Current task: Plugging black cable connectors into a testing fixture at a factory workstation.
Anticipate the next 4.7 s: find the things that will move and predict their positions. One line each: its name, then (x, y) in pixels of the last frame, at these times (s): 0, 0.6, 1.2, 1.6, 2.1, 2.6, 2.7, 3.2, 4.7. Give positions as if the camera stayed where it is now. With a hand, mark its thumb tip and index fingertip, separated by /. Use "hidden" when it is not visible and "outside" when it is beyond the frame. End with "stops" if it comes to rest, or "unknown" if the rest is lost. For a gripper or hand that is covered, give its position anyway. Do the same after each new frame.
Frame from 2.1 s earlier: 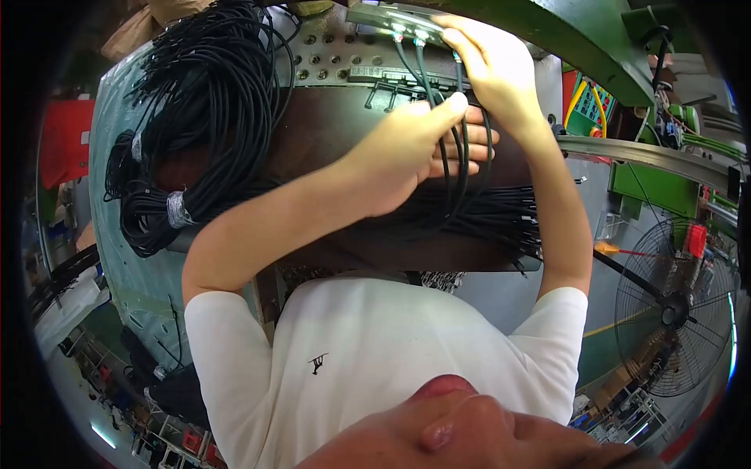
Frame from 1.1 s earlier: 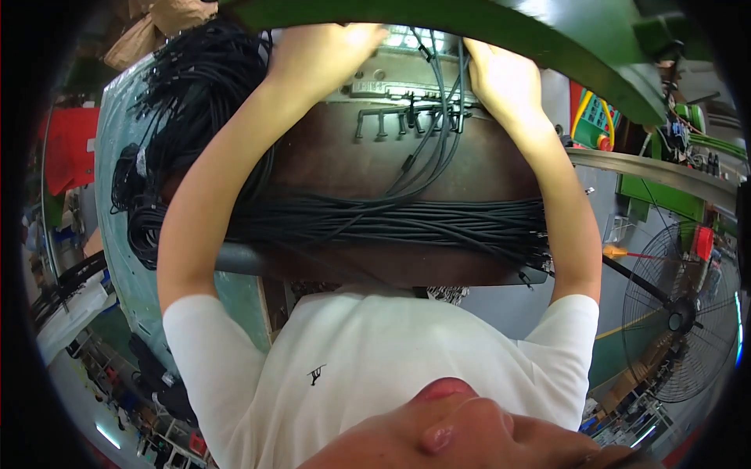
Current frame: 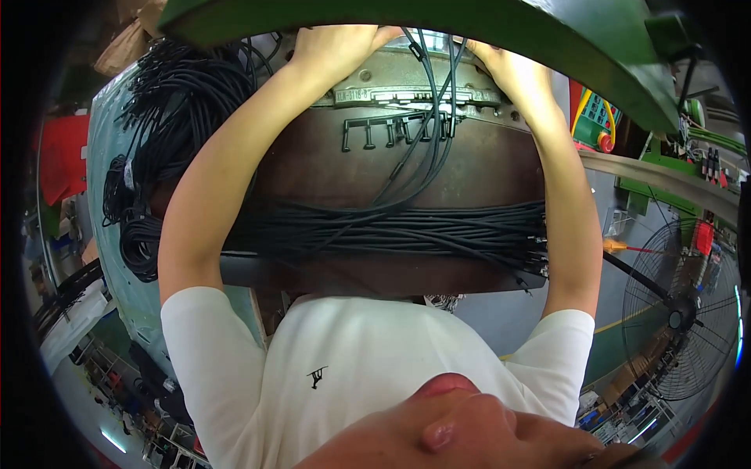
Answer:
black plastic comb-shaped runner: (399, 127) (399, 127) (399, 127) (399, 127) (399, 127) (399, 127) (399, 127) (375, 145) hidden
small bunch of black cables: hidden hidden hidden hidden hidden hidden hidden (388, 215) (452, 245)
left hand: (381, 33)/(366, 16) (295, 267)/(291, 256) (297, 254)/(295, 245) (292, 278)/(308, 264) (426, 260)/(445, 204) (392, 222)/(403, 207) (391, 223)/(401, 211) (398, 214)/(389, 202) (457, 242)/(468, 246)
right hand: (469, 42)/(481, 31) (492, 268)/(502, 252) (495, 258)/(505, 244) (495, 302)/(492, 289) (417, 129)/(394, 108) (422, 141)/(456, 112) (416, 142)/(426, 110) (422, 141)/(430, 121) (494, 219)/(458, 209)

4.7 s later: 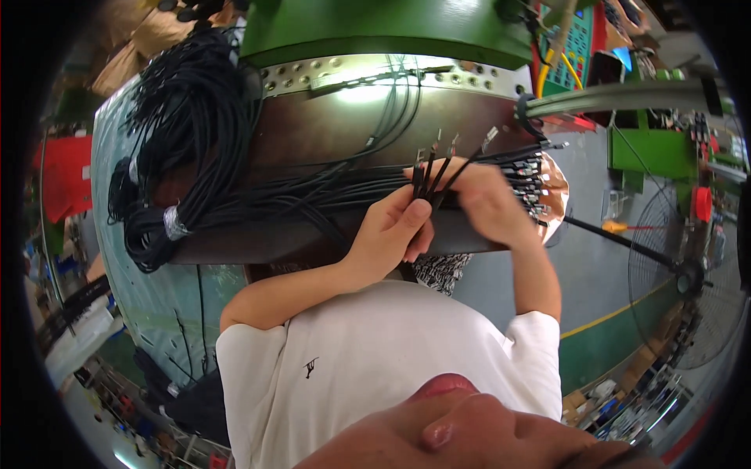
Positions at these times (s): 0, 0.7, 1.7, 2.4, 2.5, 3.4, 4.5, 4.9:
slotted metal jig bar: hidden hidden hidden hidden hidden (374, 23) (374, 23) (396, 11)
slotted metal jig bar: (381, 77) (432, 152) (429, 156) (418, 154) (420, 157) (438, 153) (431, 153) (430, 156)
small bunch of black cables: (404, 108) (404, 108) (404, 108) (404, 108) (404, 108) (404, 108) (404, 108) (398, 67)
small bunch of black cables: (422, 199) (404, 210) (392, 217) (392, 219) (404, 224) (434, 216) (437, 210) (437, 210)
left hand: (425, 193)/(441, 201) (405, 205)/(422, 207) (389, 208)/(409, 218) (393, 206)/(417, 215) (395, 207)/(418, 223) (387, 170)/(418, 192) (360, 25)/(379, 34) (405, 31)/(434, 42)
right hand: (456, 165)/(424, 166) (453, 155)/(451, 139) (409, 163)/(406, 157) (431, 155)/(429, 147) (429, 161)/(427, 153) (453, 160)/(455, 151) (480, 162)/(472, 152) (436, 3)/(442, 10)

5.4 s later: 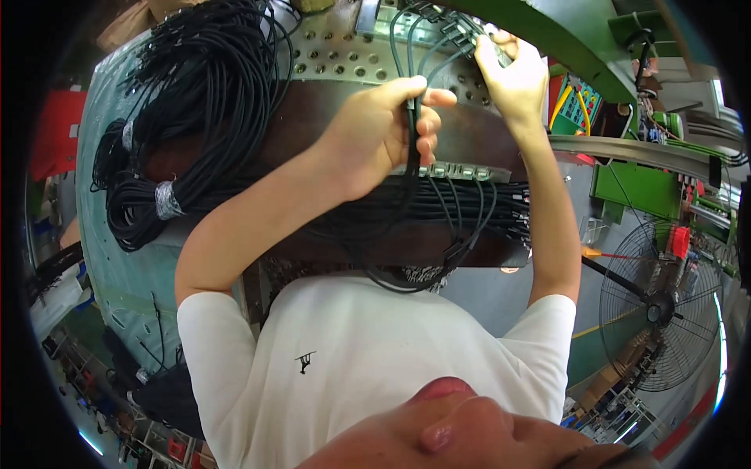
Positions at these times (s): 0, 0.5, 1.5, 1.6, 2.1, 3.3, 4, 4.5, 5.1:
slotted metal jig bar: (455, 23) (416, 102) (423, 117) stops
slotted metal jig bar: (453, 171) (453, 171) (431, 37) (428, 36) (422, 45) (428, 45) hidden hidden hidden
small bunch of black cables: (462, 225) (462, 225) (422, 93) (428, 91) stops
left hand: (428, 81)/(450, 102) (128, 103)/(167, 99) (412, 19)/(407, 34) (400, 22)/(395, 19) (380, 26)/(377, 23) (321, 246)/(323, 226) (306, 252)/(311, 236) (300, 252)/(306, 237) (311, 247)/(314, 221)
right hand: (472, 37)/(486, 30) (461, 136)/(467, 107) (466, 34)/(458, 19) (465, 39)/(459, 23) (461, 43)/(468, 42) (520, 38)/(524, 33) (511, 41)/(512, 37) (501, 59)/(501, 52) (514, 63)/(521, 64)

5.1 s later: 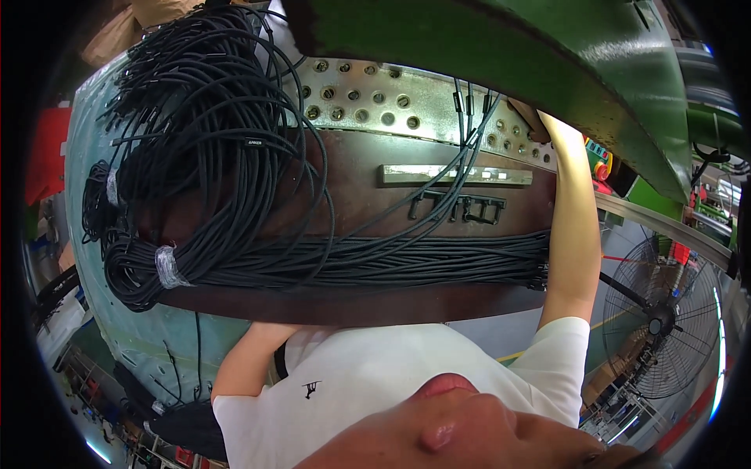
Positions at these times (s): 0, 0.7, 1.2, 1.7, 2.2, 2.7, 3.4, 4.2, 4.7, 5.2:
slotted metal jig bar: hidden (421, 52) (435, 56) (461, 65) (461, 65) (461, 65) (461, 65) (461, 65) hidden hidden
single black cable with connector: hidden hidden hidden hidden hidden (529, 281) (513, 234) (515, 151) hidden hidden
left hand: (331, 298)/(331, 268) (486, 170)/(482, 146) (514, 89)/(497, 74) (77, 194)/(77, 201) (284, 278)/(281, 271) (509, 297)/(499, 298) (479, 281)/(470, 285) (523, 165)/(511, 198) (522, 87)/(508, 76) (514, 85)/(509, 74)
right hand: (537, 88)/(542, 87) (483, 40)/(484, 27) (479, 34)/(484, 26) (541, 87)/(565, 59) (538, 304)/(540, 300) (558, 304)/(541, 283) (562, 210)/(523, 196) (545, 111)/(513, 114) (527, 82)/(524, 78) (522, 82)/(516, 80)

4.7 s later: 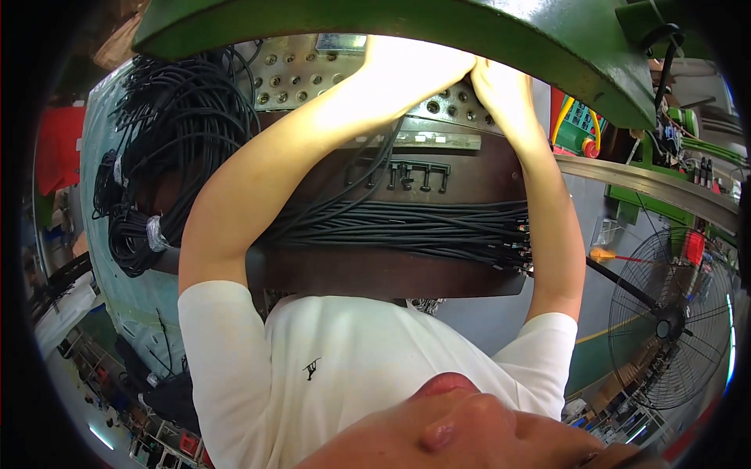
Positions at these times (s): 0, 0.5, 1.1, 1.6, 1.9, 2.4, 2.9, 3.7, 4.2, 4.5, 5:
left hand: (464, 53)/(451, 45) (456, 53)/(452, 44) (456, 55)/(457, 36) (455, 54)/(453, 45) (458, 52)/(451, 44) (445, 52)/(443, 44) (445, 52)/(447, 45) (443, 36)/(443, 34) (366, 32)/(367, 29) (360, 37)/(359, 33) (257, 277)/(288, 232)
right hand: (474, 50)/(475, 48) (473, 51)/(469, 52) (475, 51)/(472, 57) (470, 51)/(471, 52) (469, 50)/(471, 53) (467, 50)/(472, 56) (476, 46)/(474, 47) (480, 42)/(485, 34) (446, 55)/(451, 52) (440, 56)/(451, 52) (567, 232)/(580, 205)

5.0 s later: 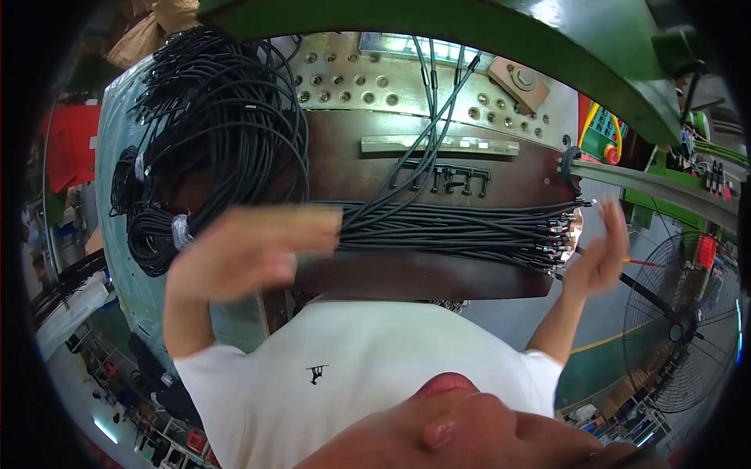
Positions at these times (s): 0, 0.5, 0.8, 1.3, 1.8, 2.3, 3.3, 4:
slotted metal jig bar: (440, 145) (440, 145) (440, 145) (440, 145) (440, 145) (440, 145) (420, 120) (433, 171)
long tied bundle of black cables: (375, 227) (375, 227) (375, 227) (375, 227) (362, 230) (382, 201) (357, 251) (357, 251)
left hand: (299, 281)/(329, 235) (300, 268)/(300, 256) (301, 263)/(301, 249) (375, 348)/(383, 319) (368, 264)/(334, 193) (252, 181)/(240, 165) (495, 246)/(474, 233) (455, 256)/(469, 252)
right hand: (596, 234)/(608, 207) (498, 274)/(512, 260) (501, 266)/(505, 259) (472, 324)/(471, 311) (599, 235)/(607, 229) (494, 216)/(522, 198) (453, 129)/(453, 106) (479, 214)/(461, 210)

